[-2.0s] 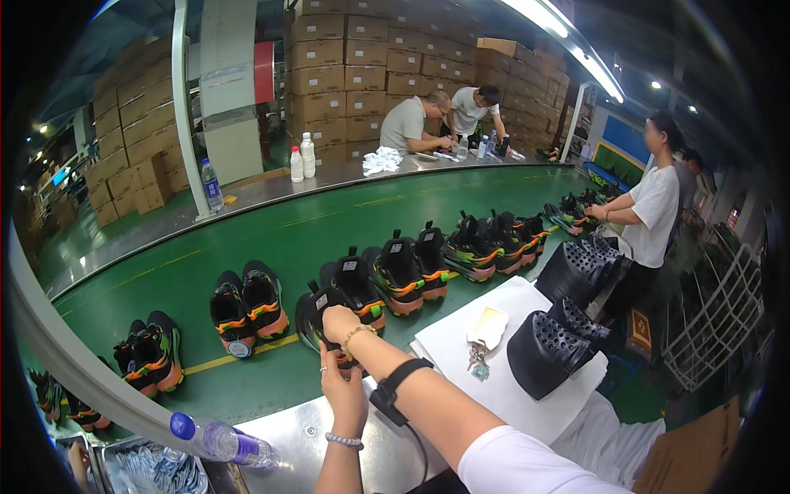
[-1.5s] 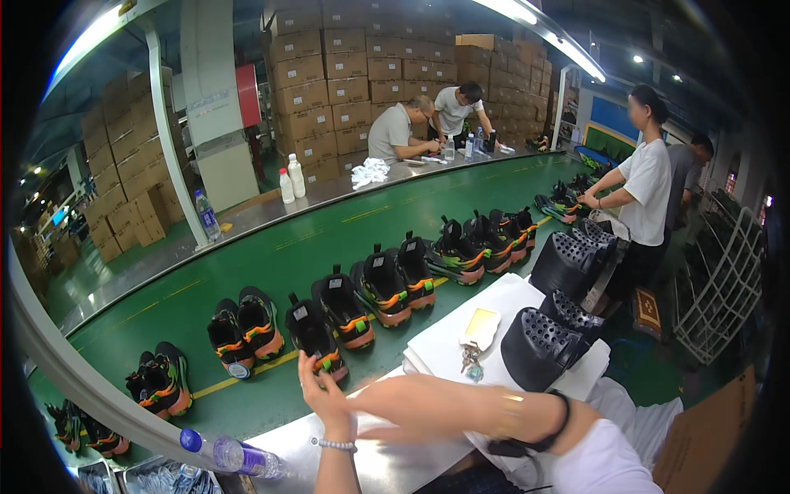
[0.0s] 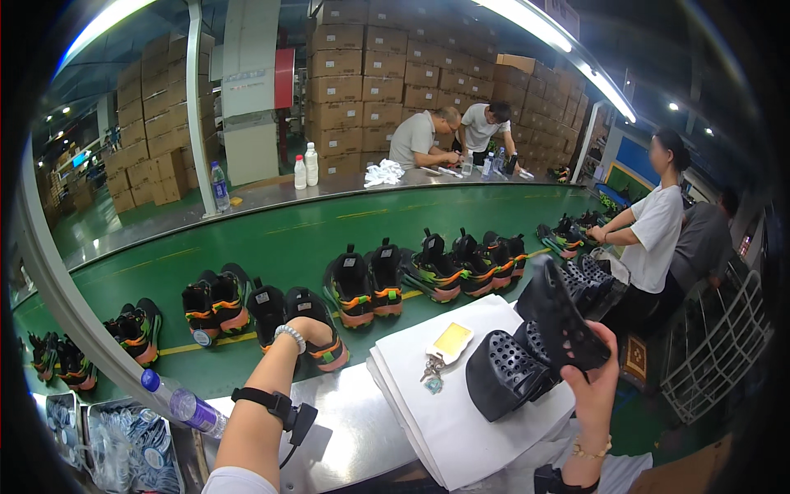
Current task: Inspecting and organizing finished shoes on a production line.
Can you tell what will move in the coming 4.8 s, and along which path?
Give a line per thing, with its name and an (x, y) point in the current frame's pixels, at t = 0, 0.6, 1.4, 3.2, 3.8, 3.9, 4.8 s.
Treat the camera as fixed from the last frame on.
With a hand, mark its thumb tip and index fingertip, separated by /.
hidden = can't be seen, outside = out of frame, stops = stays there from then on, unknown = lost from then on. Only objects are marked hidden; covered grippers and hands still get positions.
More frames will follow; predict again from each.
black sneaker with orange and green trim: (316, 329) (314, 324) (307, 323) (243, 322) stops
black sneaker with orange and green trim: (349, 289) (349, 289) (349, 289) (313, 298) (303, 326) stops
black perforated plastic shoe insert: (562, 315) (318, 313) hidden hidden hidden hidden hidden
black perforated plastic shoe insert: (509, 362) (509, 362) (509, 362) (504, 364) (498, 362) (497, 364) (363, 345)
left hand: (322, 344)/(321, 346) (321, 363)/(316, 340) (328, 362)/(314, 340) (312, 302)/(309, 303) (301, 336)/(301, 334) (295, 340)/(295, 339) (299, 361)/(275, 337)
right hand: (560, 368)/(586, 323) (319, 326)/(335, 312) (319, 326)/(322, 320) (515, 380)/(524, 368) (511, 375)/(521, 360) (510, 378)/(524, 361) (369, 346)/(409, 334)

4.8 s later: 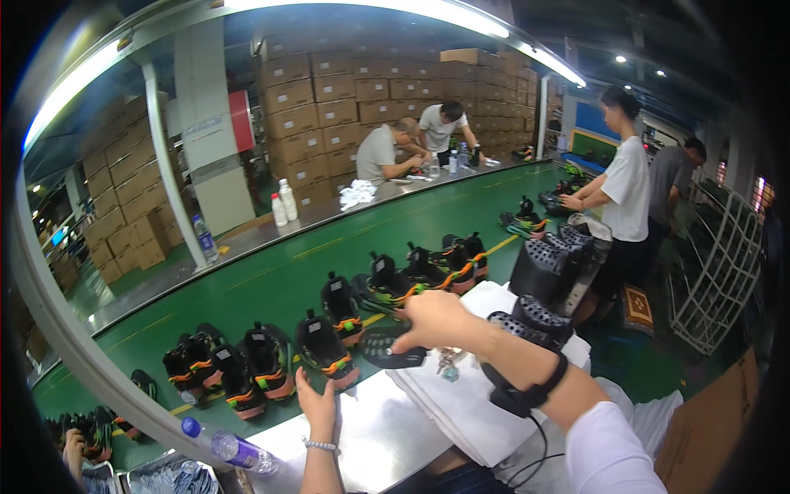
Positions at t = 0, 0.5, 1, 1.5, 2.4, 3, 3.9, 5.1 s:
black sneaker with orange and green trim: (325, 351) (307, 344) (304, 351) (295, 344) (278, 356) (266, 365) stops
black sneaker with orange and green trim: (342, 309) (342, 309) (342, 309) (342, 309) (303, 335) (310, 358) (313, 354) (306, 351)
black perforated plastic shoe insert: (543, 316) (543, 316) (543, 316) (543, 316) (533, 326) (546, 294) (310, 341) hidden
left hand: (329, 383)/(301, 367) (344, 383)/(316, 368) (338, 384)/(325, 375) (306, 374)/(293, 362) (303, 343)/(300, 346) (330, 348)/(331, 349) (343, 383)/(325, 367) (332, 383)/(319, 372)
right hand: (397, 345)/(427, 327) (317, 352)/(322, 348) (313, 354)/(316, 351) (314, 388)/(310, 376) (542, 350)/(556, 319) (557, 341)/(578, 293) (316, 351)/(324, 332) (304, 342)/(306, 342)

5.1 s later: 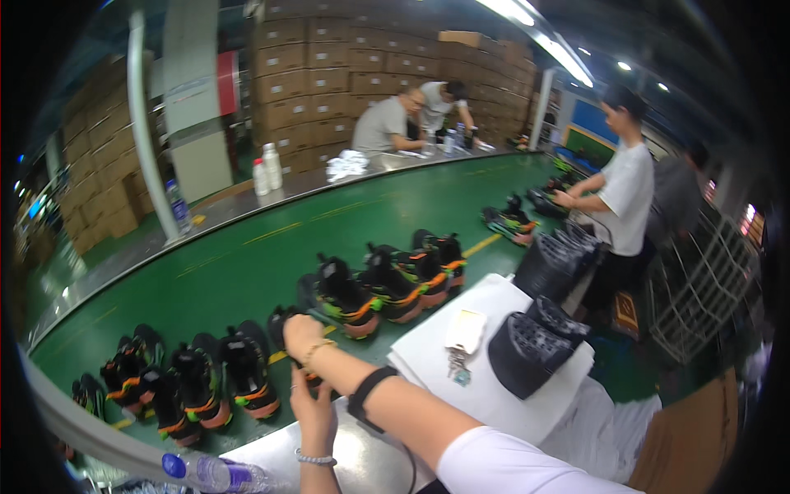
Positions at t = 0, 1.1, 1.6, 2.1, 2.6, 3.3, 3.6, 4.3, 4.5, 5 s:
black sneaker with orange and green trim: (296, 343) (224, 369) stops
black sneaker with orange and green trim: (339, 300) (301, 308) (267, 323) (287, 343) (292, 346) (303, 336) (296, 332) (300, 331) (301, 329) (289, 331)
black perforated plastic shoe insert: (533, 341) (520, 348) (516, 350) (525, 348) (513, 345) (337, 350) (300, 320) (318, 330) (311, 322) hidden
left hand: (327, 383)/(312, 369) (297, 299)/(296, 297) (277, 317)/(275, 319) (289, 354)/(289, 353) (306, 347)/(302, 346) (338, 377)/(296, 360) (330, 375)/(301, 360) (339, 365)/(321, 357) (343, 367)/(324, 357) (332, 371)/(314, 358)
right hand: (292, 331)/(295, 331) (526, 373)/(530, 367) (518, 384)/(522, 377) (531, 374)/(538, 360) (533, 363)/(553, 354) (345, 345)/(375, 333) (300, 329)/(325, 325) (319, 319)/(352, 309) (311, 326)/(344, 318) (294, 335)/(304, 332)

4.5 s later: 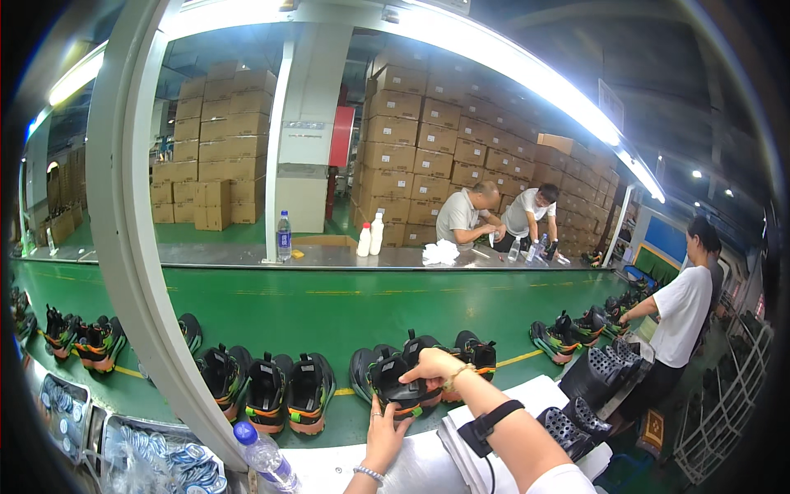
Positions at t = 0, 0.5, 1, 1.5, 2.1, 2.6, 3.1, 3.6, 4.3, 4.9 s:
black sneaker with orange and green trim: (385, 380) (368, 379) (354, 375) (349, 387) (327, 384) stops
black sneaker with orange and green trim: (423, 358) (423, 358) (423, 358) (423, 358) (423, 358) (365, 377) (366, 391) (372, 390) (365, 386) (357, 390)
black perforated plastic shoe insert: (588, 417) (588, 417) (588, 417) (588, 417) (588, 417) (589, 422) (582, 428) (600, 394) (367, 383) (357, 383)
left hand: (409, 419)/(397, 407) (399, 420)/(388, 405) (371, 411)/(362, 402) (363, 385)/(349, 371) (366, 367)/(360, 352) (376, 381)/(371, 380) (381, 407)/(377, 407) (381, 404)/(379, 405) (374, 427)/(362, 410) (376, 424)/(356, 409)
right hand: (401, 380)/(427, 381) (373, 384)/(381, 384) (374, 402)/(377, 398) (608, 421)/(614, 413) (586, 446)/(605, 421) (582, 446)/(603, 429) (584, 447)/(599, 431) (603, 414)/(620, 392) (379, 392)/(396, 378) (358, 389)/(377, 377)

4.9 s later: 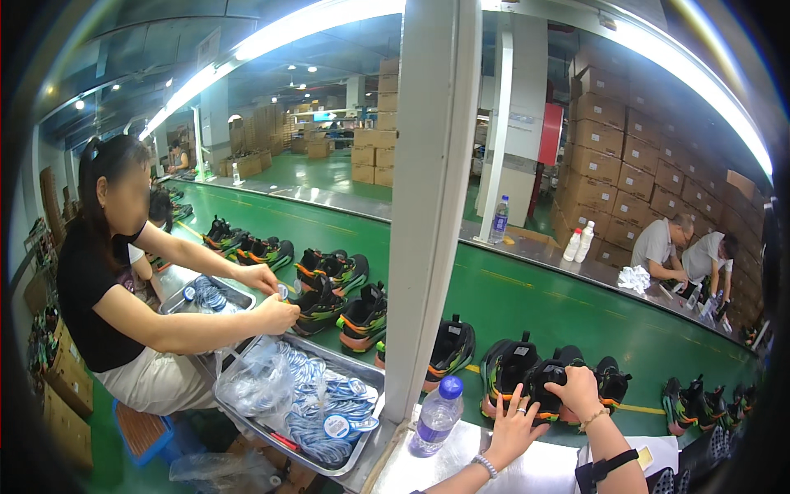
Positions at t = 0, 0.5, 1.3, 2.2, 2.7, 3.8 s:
black sneaker with orange and green trim: (549, 387) (549, 381) (529, 372) (538, 388) stops
left hand: (546, 424)/(537, 404) (544, 422)/(535, 401) (514, 417)/(515, 401) (524, 414)/(520, 412) (507, 397)/(511, 389) (491, 387)/(499, 374)
right hand: (548, 387)/(567, 381) (540, 391)/(555, 382) (516, 374)/(515, 376) outside outside outside

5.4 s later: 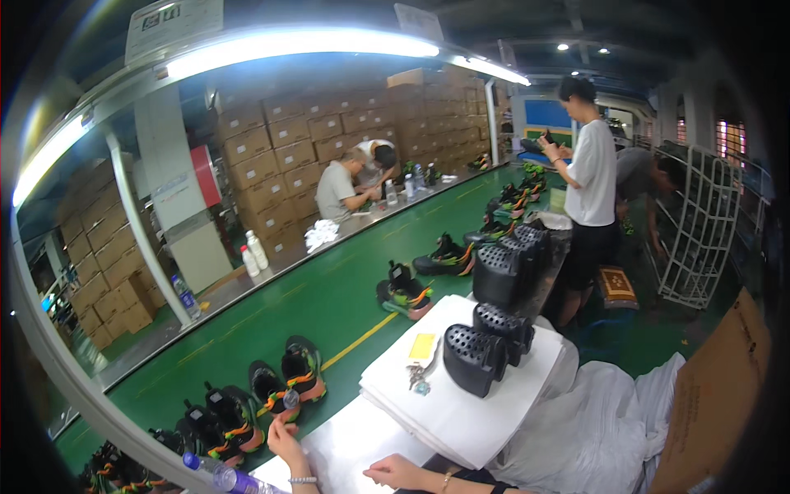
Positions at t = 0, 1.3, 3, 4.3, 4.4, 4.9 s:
round blue and white hang tag: (291, 400) (282, 407) (268, 425) (270, 427) (260, 427) (251, 442)
left hand: (276, 419)/(285, 419) (295, 421)/(285, 410) (260, 424)/(261, 415) (254, 421)/(271, 407) (265, 418)/(285, 405) (287, 420)/(289, 407)

